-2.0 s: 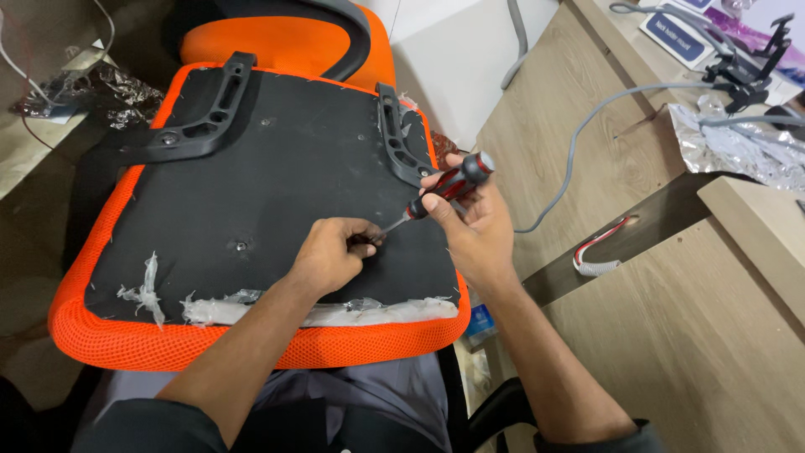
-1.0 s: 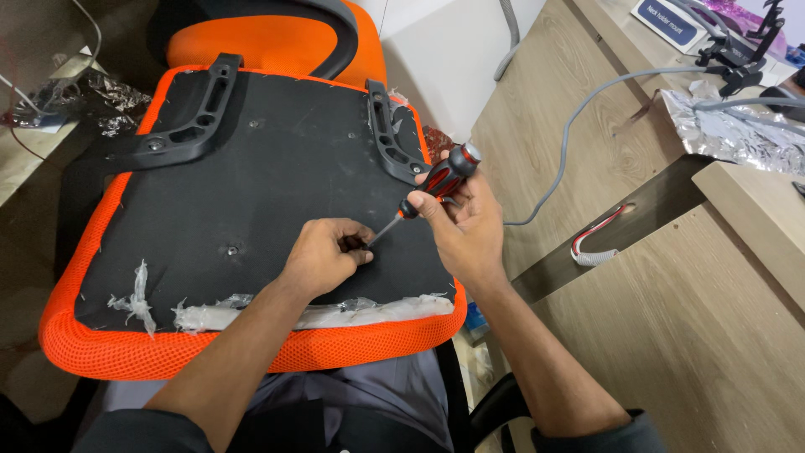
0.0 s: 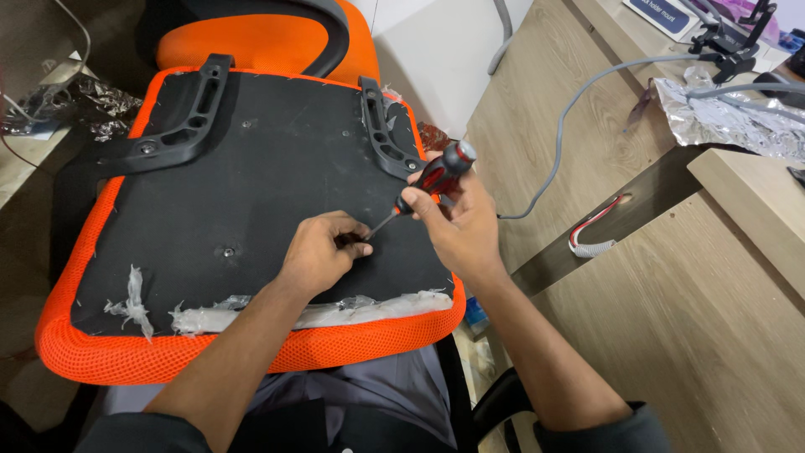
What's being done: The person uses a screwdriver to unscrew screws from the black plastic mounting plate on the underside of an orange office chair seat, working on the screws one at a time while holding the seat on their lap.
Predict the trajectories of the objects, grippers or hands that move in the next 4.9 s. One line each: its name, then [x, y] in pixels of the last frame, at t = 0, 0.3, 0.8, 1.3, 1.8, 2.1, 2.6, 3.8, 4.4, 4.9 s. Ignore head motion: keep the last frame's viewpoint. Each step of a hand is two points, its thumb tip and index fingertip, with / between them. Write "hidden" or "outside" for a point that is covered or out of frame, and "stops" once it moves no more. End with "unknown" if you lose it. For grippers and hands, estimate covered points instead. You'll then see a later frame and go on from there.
right hand: [409, 194]/[429, 158] [399, 193]/[417, 169] [394, 195]/[410, 178] [405, 194]/[422, 168] [408, 203]/[420, 168] [414, 195]/[423, 165] [408, 202]/[416, 169] [414, 206]/[425, 161] [424, 204]/[437, 155] [418, 204]/[435, 160]

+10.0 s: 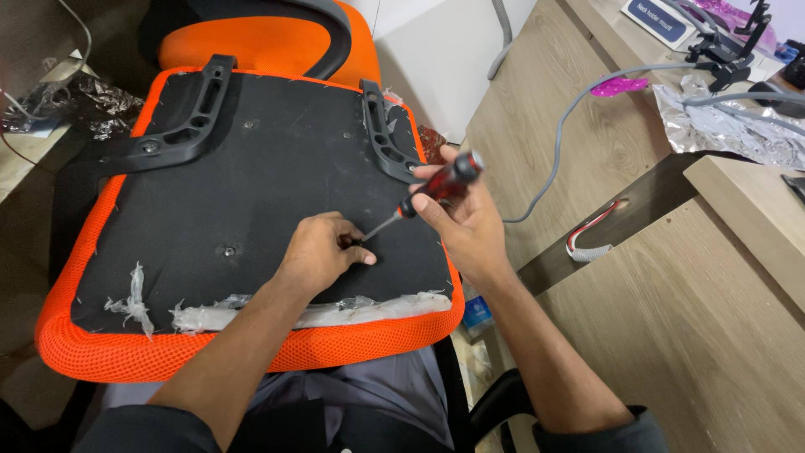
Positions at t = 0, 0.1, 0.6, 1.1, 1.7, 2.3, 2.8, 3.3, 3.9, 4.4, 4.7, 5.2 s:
right hand: [416, 203]/[440, 151] [410, 205]/[437, 156] [413, 206]/[435, 169] [414, 205]/[436, 163] [417, 205]/[437, 152] [413, 206]/[437, 163] [409, 208]/[430, 163] [415, 203]/[449, 153] [416, 208]/[446, 146] [414, 204]/[450, 147] [413, 206]/[445, 148] [411, 201]/[445, 151]

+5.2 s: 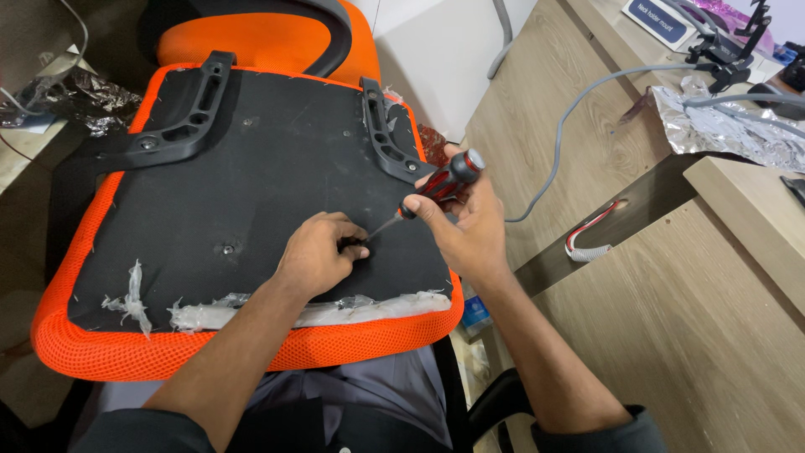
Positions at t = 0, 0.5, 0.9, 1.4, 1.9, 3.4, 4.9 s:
right hand: [413, 202]/[448, 152] [411, 207]/[427, 160] [415, 210]/[435, 152] [416, 207]/[432, 158] [414, 204]/[434, 156] [417, 209]/[449, 158] [411, 211]/[431, 162]

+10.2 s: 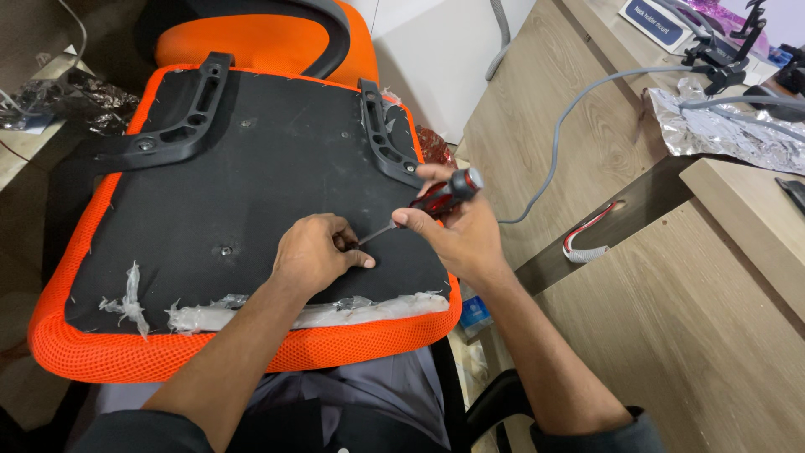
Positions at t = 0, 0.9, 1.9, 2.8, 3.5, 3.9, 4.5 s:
right hand: [404, 217]/[424, 172] [407, 213]/[429, 167] [407, 212]/[430, 164] [409, 215]/[424, 168] [409, 216]/[432, 155] stops

